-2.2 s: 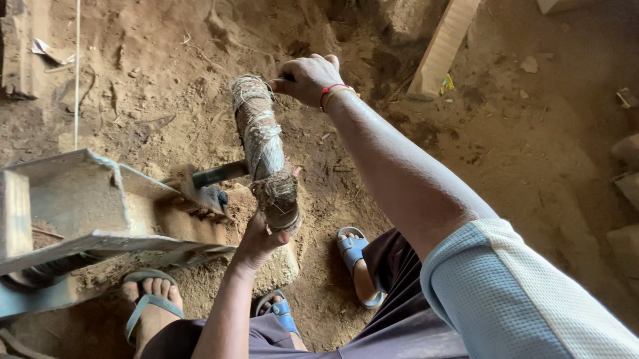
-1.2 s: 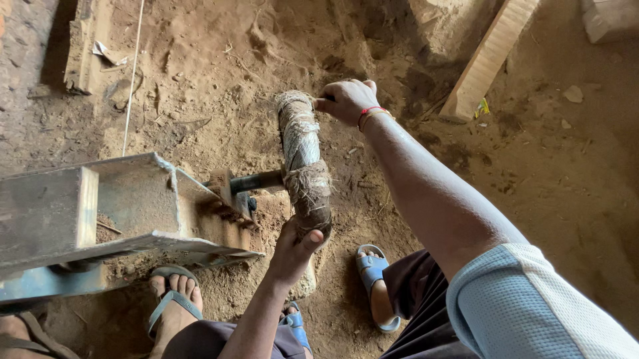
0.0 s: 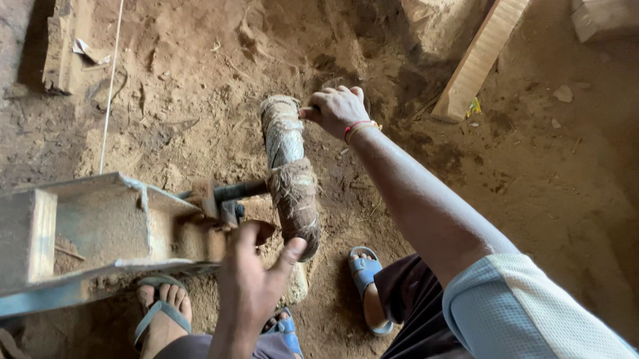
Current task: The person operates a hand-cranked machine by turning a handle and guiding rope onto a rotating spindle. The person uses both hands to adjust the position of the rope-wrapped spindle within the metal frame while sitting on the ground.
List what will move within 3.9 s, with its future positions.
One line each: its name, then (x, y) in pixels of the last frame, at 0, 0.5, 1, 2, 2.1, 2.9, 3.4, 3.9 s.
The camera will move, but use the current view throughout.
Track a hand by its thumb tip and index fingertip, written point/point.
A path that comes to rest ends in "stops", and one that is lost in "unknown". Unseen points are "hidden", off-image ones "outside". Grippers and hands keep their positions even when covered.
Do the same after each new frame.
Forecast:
rope-wrapped handwheel with crank handle: (290, 176) (271, 173) (284, 171) (287, 173) (285, 174) (286, 174) (295, 178) (297, 181)
left hand: (297, 242)/(262, 233) (270, 281)/(253, 269) (252, 296)/(224, 269) (321, 283)/(268, 236) (332, 264)/(278, 218) (309, 231)/(267, 191) (315, 254)/(269, 207) (296, 271)/(285, 209)
right hand: (298, 115)/(314, 112) (288, 116)/(305, 113) (299, 115)/(313, 114) (301, 119)/(315, 117) (299, 120)/(314, 119) (297, 125)/(310, 126) (307, 127)/(311, 125) (313, 129)/(311, 126)

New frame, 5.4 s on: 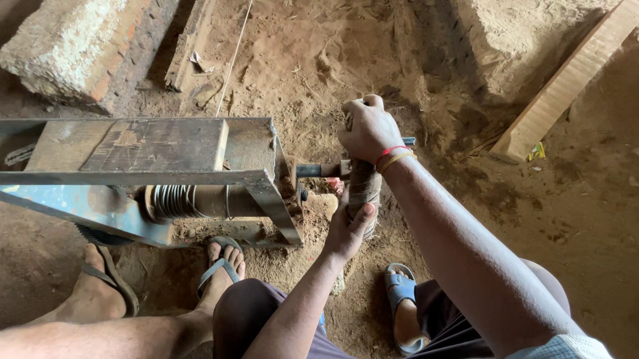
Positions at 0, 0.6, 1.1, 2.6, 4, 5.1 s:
left hand: (369, 208)/(368, 187) (336, 203)/(339, 188) (373, 249)/(348, 190) (374, 243)/(353, 182) (361, 224)/(361, 190) (361, 212)/(345, 189)
right hand: (345, 134)/(345, 110) (347, 130)/(343, 112) (346, 127)/(341, 110) (344, 115)/(339, 109) (362, 97)/(367, 87) (360, 246)/(355, 212)

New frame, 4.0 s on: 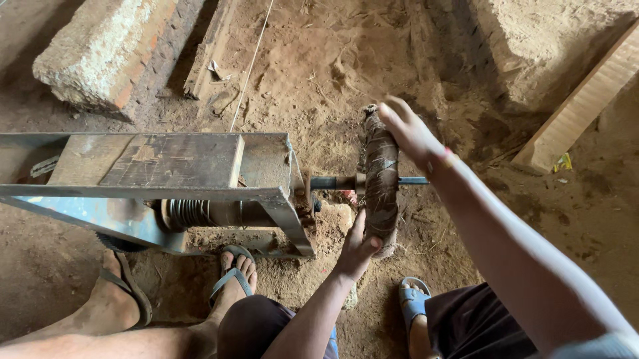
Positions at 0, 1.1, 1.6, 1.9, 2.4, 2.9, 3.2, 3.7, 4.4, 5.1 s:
left hand: (377, 241)/(376, 203) (377, 229)/(360, 201) (377, 219)/(371, 199) (378, 213)/(375, 199) (344, 209)/(357, 210) (399, 256)/(378, 203) (403, 253)/(392, 220) (381, 223)/(395, 222) (404, 259)/(398, 235) (391, 240)/(392, 221)
right hand: (380, 110)/(384, 99) (375, 261)/(370, 225) (375, 251)/(369, 231) (376, 247)/(369, 232) (372, 244)/(374, 219) (373, 237)/(375, 211) (374, 227)/(375, 211) (379, 213)/(379, 199) (380, 203)/(378, 196) (376, 238)/(383, 200)

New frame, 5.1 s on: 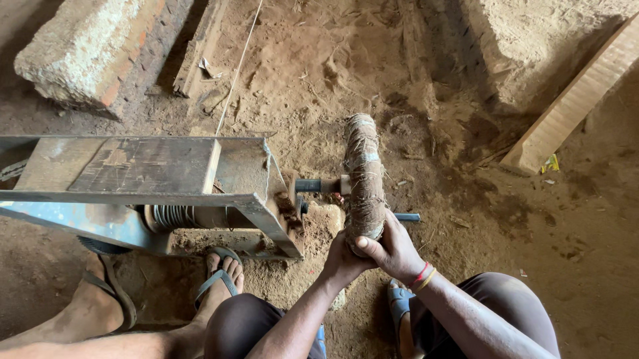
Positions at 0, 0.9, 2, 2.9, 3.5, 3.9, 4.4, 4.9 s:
left hand: (374, 243)/(376, 223) (394, 253)/(384, 219) (388, 264)/(365, 217) (389, 263)/(374, 226) (381, 256)/(362, 222) (381, 243)/(378, 225) (359, 249)/(341, 201) (355, 243)/(358, 201)
right hand: (357, 241)/(366, 203) (363, 215)/(364, 190) (366, 206)/(366, 188) (369, 192)/(366, 179) (363, 247)/(360, 213) (362, 228)/(361, 204) (364, 214)/(363, 198) (365, 202)/(361, 190)

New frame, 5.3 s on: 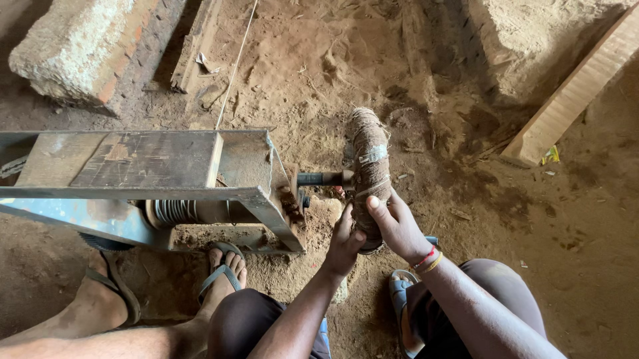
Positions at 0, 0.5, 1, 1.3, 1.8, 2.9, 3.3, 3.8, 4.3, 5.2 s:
left hand: (362, 232)/(361, 198) (362, 234)/(365, 200) (360, 217)/(364, 202) (355, 211)/(366, 206) (359, 239)/(363, 204) (361, 227)/(364, 206) (361, 226)/(366, 208) (362, 227)/(369, 208) (361, 223)/(364, 203) (357, 231)/(364, 206)
right hand: (372, 200)/(367, 180) (374, 231)/(364, 211) (372, 210)/(363, 197) (372, 200)/(361, 197) (370, 197)/(361, 196) (375, 183)/(364, 183) (379, 178)/(366, 175) (378, 217)/(368, 191) (375, 201)/(367, 186) (373, 187)/(363, 182)

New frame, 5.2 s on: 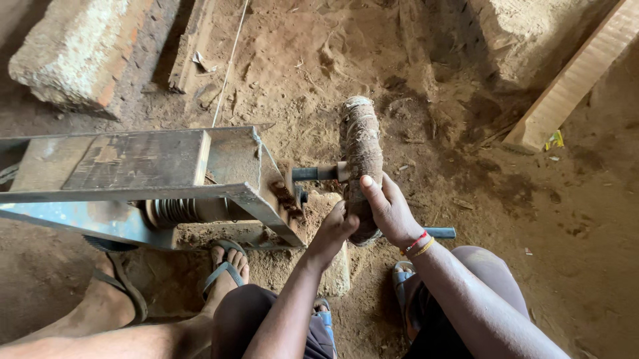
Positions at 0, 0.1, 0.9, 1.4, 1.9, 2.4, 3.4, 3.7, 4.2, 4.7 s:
left hand: (351, 222)/(360, 198) (357, 234)/(359, 209) (364, 230)/(373, 216) (363, 227)/(371, 208) (363, 226)/(376, 215) (365, 216)/(376, 209) (378, 235)/(371, 215) (379, 225)/(373, 222) (373, 226)/(375, 214) (372, 222)/(374, 211)
right hand: (366, 177)/(357, 173) (365, 178)/(356, 174) (366, 175)/(356, 168) (376, 188)/(365, 162) (363, 212)/(384, 159) (357, 177)/(386, 130) (354, 155)/(376, 113) (354, 140)/(372, 104) (355, 137)/(375, 100) (401, 177)/(412, 170)

